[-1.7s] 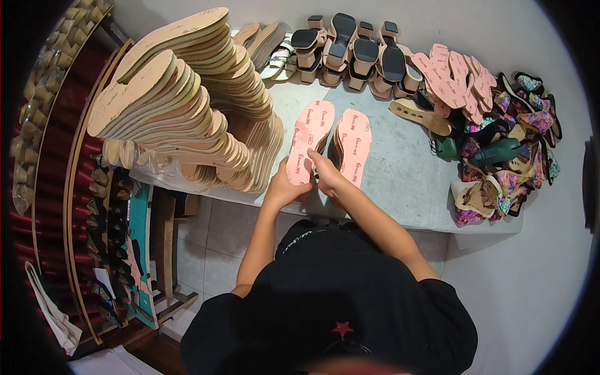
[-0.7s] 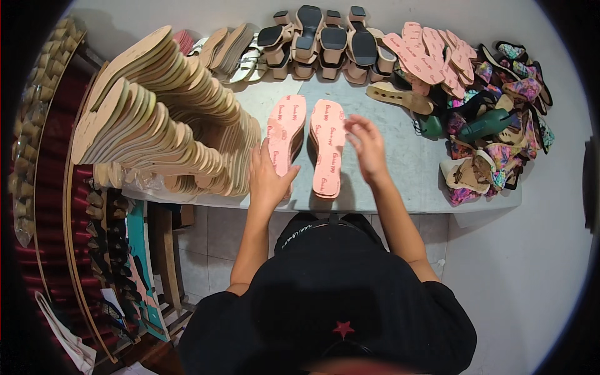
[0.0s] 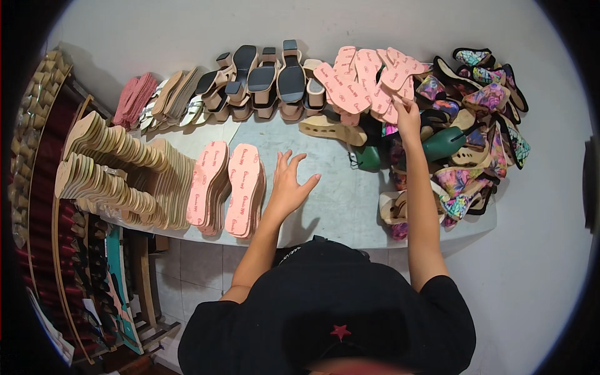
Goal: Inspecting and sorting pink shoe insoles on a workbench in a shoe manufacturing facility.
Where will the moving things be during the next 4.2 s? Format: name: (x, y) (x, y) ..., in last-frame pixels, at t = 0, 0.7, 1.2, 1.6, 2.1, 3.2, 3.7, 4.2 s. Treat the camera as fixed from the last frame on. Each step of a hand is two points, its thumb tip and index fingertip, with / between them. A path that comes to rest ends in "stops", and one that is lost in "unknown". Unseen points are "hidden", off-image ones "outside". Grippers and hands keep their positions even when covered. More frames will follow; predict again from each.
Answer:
pink insole: (401, 73) (399, 69) (403, 62) (393, 76) (356, 84) (308, 186) (332, 179) (302, 189)
pink insole: hidden hidden hidden hidden hidden (323, 161) (356, 154) (335, 186)
left hand: (315, 179)/(300, 156) (330, 177)/(317, 162) (326, 180)/(314, 166) (326, 184)/(316, 171) (310, 173)/(312, 168) (311, 196)/(297, 188) (339, 211)/(321, 187) (304, 199)/(296, 190)
right hand: (391, 99)/(396, 98) (380, 80)/(403, 70) (387, 74)/(406, 60) (387, 85)/(399, 73) (348, 120)/(372, 86) (324, 192)/(337, 169) (354, 193)/(363, 170) (310, 211)/(323, 186)

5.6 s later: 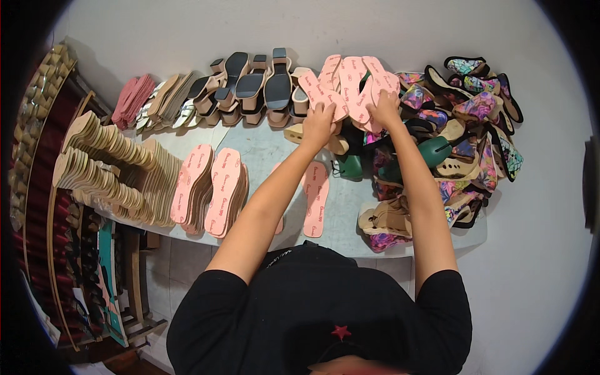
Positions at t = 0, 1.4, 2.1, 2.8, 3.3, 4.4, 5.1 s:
pink insole: (321, 95) (297, 177) (317, 195) (317, 200) (317, 200) hidden hidden
pink insole: (382, 84) (336, 118) (339, 132) (270, 195) (276, 193) stops
pink insole with tan underside: hidden (263, 158) (263, 158) (270, 149) (267, 135) (315, 193) (316, 192)
left hand: (333, 124)/(334, 105) (271, 151)/(285, 143) (313, 175)/(307, 166) (273, 204)/(261, 189) (280, 209)/(261, 192) (291, 201)/(277, 189) (286, 199)/(278, 186)
right hand: (369, 105)/(385, 88) (339, 157)/(347, 114) (340, 173)/(346, 128) (294, 169)/(297, 147) (286, 139)/(293, 134) (328, 164)/(331, 157) (317, 200)/(331, 187)

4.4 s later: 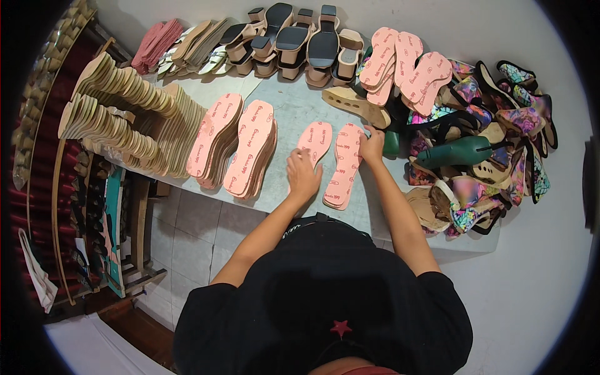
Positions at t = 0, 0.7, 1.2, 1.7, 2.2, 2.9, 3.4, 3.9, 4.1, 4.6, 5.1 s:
pink insole: (213, 132) (213, 132) (213, 132) (216, 130) (223, 115) (213, 135) stops
small bunch of pink insoles: (427, 81) (427, 81) (427, 81) (427, 81) (427, 81) (427, 81) (427, 81) (427, 81) (426, 77) (431, 74) (351, 97)
left hand: (318, 166)/(305, 152) (316, 165)/(309, 149) (235, 127)/(233, 107) (237, 127)/(224, 106) (238, 116)/(220, 95) (321, 160)/(307, 137) (314, 164)/(303, 138) (315, 163)/(301, 136) (330, 148)/(314, 120) (347, 136)/(338, 112) (331, 91)/(365, 97)
right hand: (362, 135)/(366, 128) (345, 170)/(362, 159) (249, 131)/(252, 107) (254, 128)/(259, 108) (276, 121)/(279, 108) (338, 171)/(354, 155) (337, 173)/(354, 152) (349, 155)/(373, 135) (400, 93)/(435, 90) (411, 90)/(442, 87) (343, 141)/(364, 110)

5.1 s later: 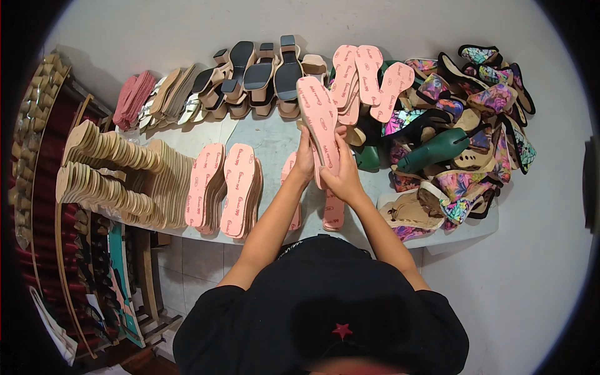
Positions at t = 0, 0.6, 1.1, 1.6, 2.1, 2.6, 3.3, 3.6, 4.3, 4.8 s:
small bunch of pink insoles: (321, 127) (306, 147) (298, 188) (291, 187) stops
small bunch of pink insoles: (393, 90) (393, 90) (393, 90) (393, 90) (393, 90) (391, 88) (375, 80) (311, 136) (328, 171) (314, 172)
left hand: (302, 124)/(336, 121) (294, 146)/(321, 141) (300, 176)/(304, 173) (297, 190)/(282, 176) (304, 196)/(284, 169) (301, 194)/(290, 170) (303, 174)/(291, 157) (303, 152)/(313, 149) (292, 186)/(280, 170) (289, 185)/(285, 172)
right hand: (323, 168)/(337, 134) (305, 191)/(320, 157) (303, 202)/(311, 183) (300, 203)/(307, 190) (344, 124)/(362, 110) (367, 91)/(390, 81) (362, 108)/(386, 95) (315, 176)/(331, 154) (316, 200)/(337, 181) (302, 204)/(326, 181)

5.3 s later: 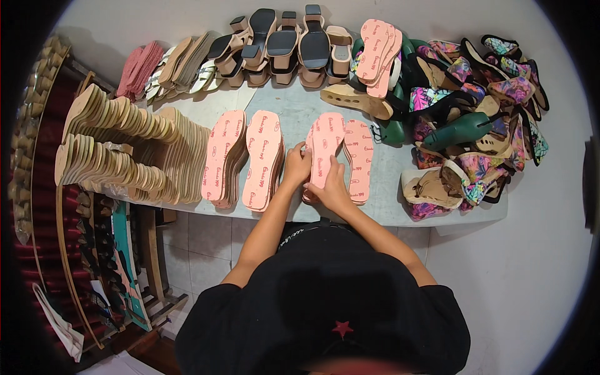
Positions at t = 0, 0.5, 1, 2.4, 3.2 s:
thick bunch of pink insoles: (377, 55) (377, 55) (381, 48) (331, 113) (345, 133)
left hand: (312, 151)/(304, 143) (309, 135)/(307, 131) (317, 139)/(305, 127) (325, 122)/(331, 114) (343, 139)/(351, 135)
right hand: (310, 185)/(333, 156) (320, 148)/(342, 135) (357, 73)/(392, 67) (331, 157)/(341, 125) (335, 169)/(344, 148)

